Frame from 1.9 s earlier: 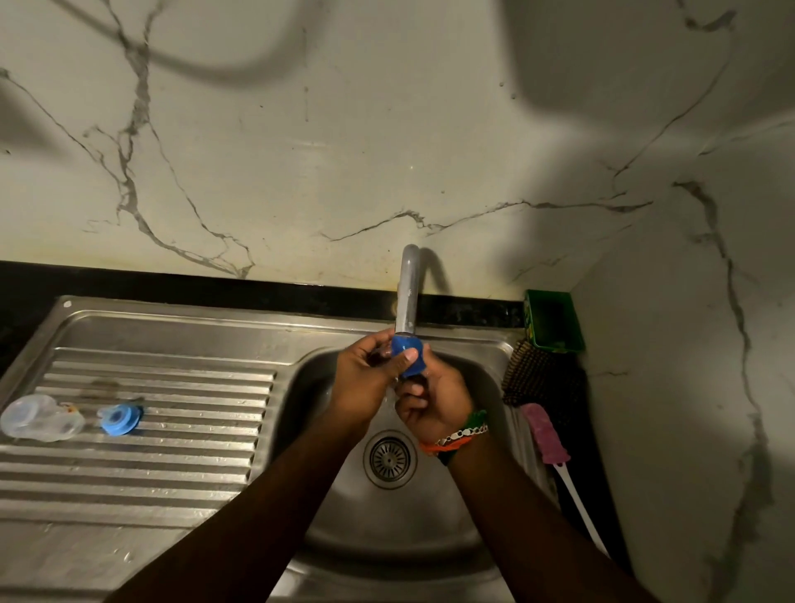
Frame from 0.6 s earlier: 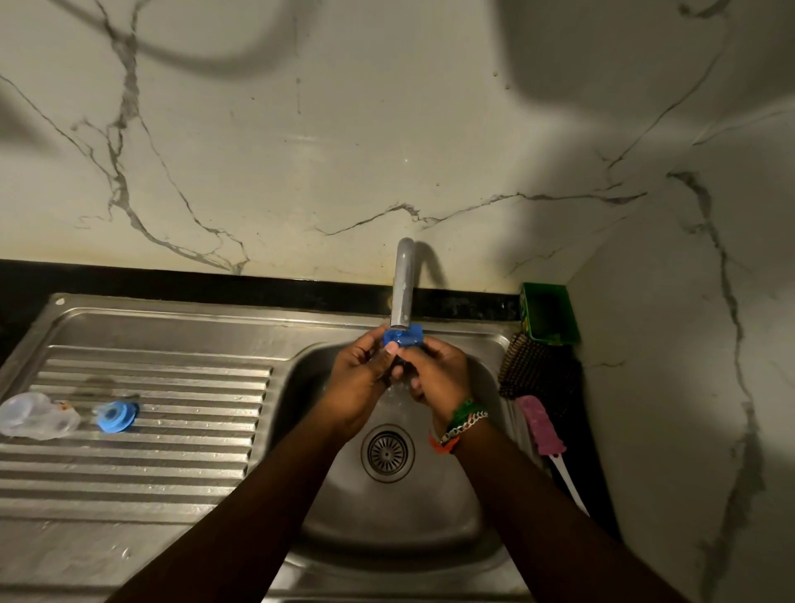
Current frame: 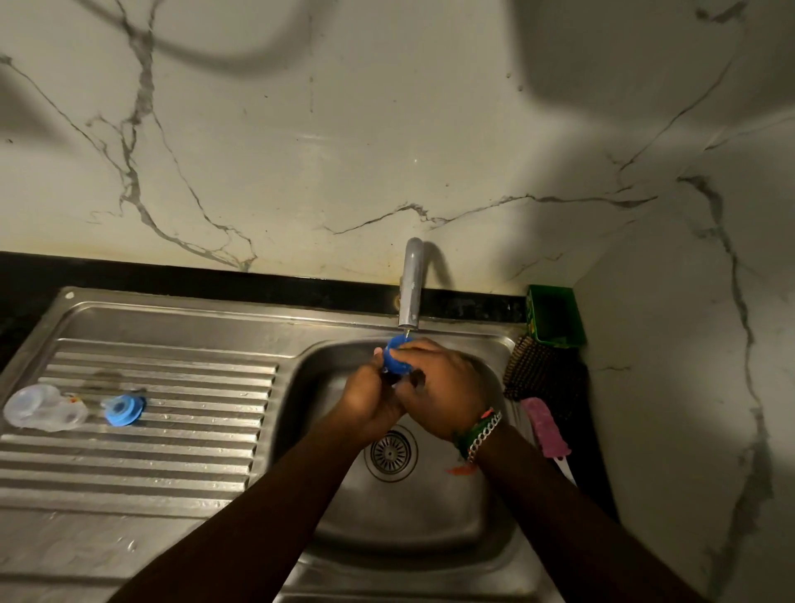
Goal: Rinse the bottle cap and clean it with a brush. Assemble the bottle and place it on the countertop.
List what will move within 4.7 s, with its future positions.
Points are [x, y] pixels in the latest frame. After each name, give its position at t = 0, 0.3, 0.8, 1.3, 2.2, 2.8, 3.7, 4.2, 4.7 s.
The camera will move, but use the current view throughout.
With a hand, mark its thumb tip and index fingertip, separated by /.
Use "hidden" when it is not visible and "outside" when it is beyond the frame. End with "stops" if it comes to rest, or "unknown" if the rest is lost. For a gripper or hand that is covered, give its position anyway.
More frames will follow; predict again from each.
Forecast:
dark blue bottle cap: [397, 354] [397, 353] [396, 352] [397, 359] [376, 356] [372, 366] [368, 417] [172, 398] [165, 404]
metal tap handle: hidden hidden hidden hidden [411, 318] [409, 311] [406, 300] stops
left hand: [381, 352]/[409, 355] [382, 344]/[414, 351] [380, 344]/[409, 354] [387, 338]/[396, 345] [383, 349]/[370, 344] [390, 368]/[367, 351] [186, 509]/[169, 466] [64, 511]/[38, 466] [51, 503]/[24, 464]
right hand: [401, 372]/[393, 358] [404, 374]/[392, 359] [403, 379]/[394, 365] [425, 352]/[416, 346] [412, 324]/[410, 288] [413, 360]/[401, 327] [335, 445]/[340, 420] [142, 427]/[154, 397] [125, 429]/[138, 385]

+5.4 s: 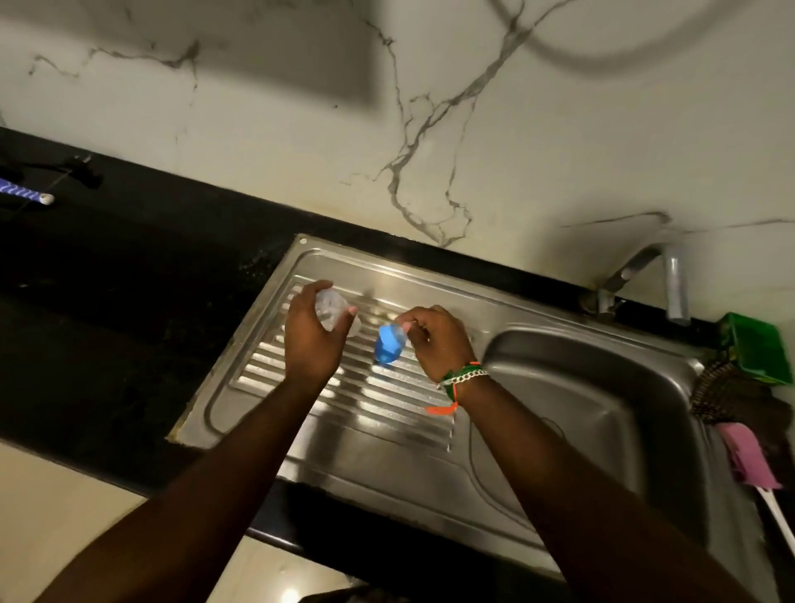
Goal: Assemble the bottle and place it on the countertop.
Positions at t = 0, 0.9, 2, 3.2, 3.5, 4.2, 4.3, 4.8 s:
dark blue bottle cap: [384, 354] [384, 354] [384, 354] [394, 359] [486, 363] [643, 377] [641, 371] [630, 367]
light blue ring with nipple: [393, 336] [647, 393] [651, 386] [365, 337] [446, 333] [565, 348] [570, 350] [598, 361]
clear baby bottle: [333, 311] [608, 378] [614, 375] [331, 342] [415, 336] [534, 348] [541, 348] [569, 357]
left hand: [353, 311]/[333, 287] [628, 375]/[605, 352] [636, 378]/[617, 351] [332, 329]/[328, 327] [426, 324]/[422, 324] [546, 329]/[544, 335] [553, 332]/[549, 336] [588, 345]/[574, 340]
right hand: [409, 323]/[396, 327] [696, 398]/[680, 395] [694, 378]/[675, 390] [402, 367]/[384, 349] [492, 376]/[495, 354] [668, 387]/[661, 371] [665, 385]/[664, 357] [643, 391]/[651, 350]

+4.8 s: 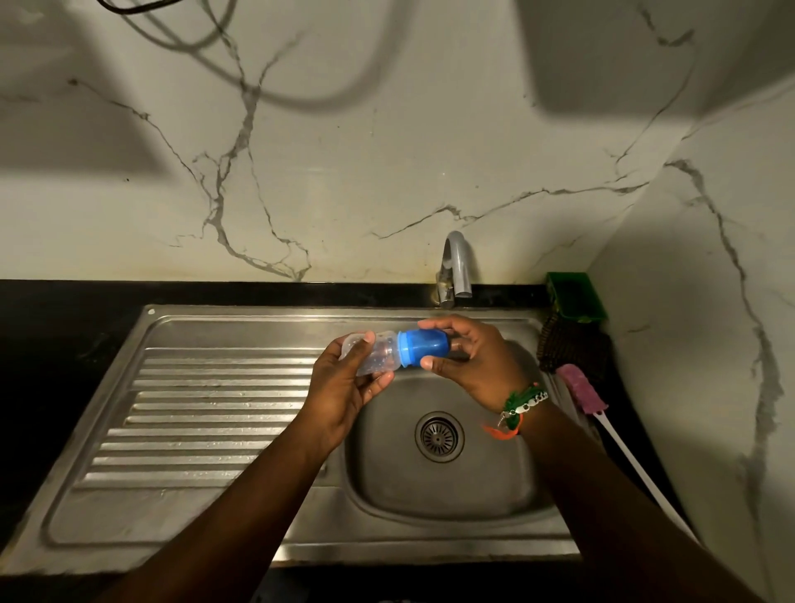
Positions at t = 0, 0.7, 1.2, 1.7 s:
dark blue bottle cap: [429, 346] [432, 354] [327, 312] [51, 359]
light blue ring with nipple: [405, 348] [413, 356] [327, 327] [69, 373]
clear baby bottle: [371, 353] [375, 358] [315, 354] [67, 397]
left hand: [371, 338]/[372, 337] [381, 347]/[372, 341] [292, 337]/[337, 349] [23, 440]/[11, 444]
right hand: [425, 364]/[425, 327] [427, 372]/[427, 335] [337, 381]/[339, 332] [59, 417]/[76, 371]

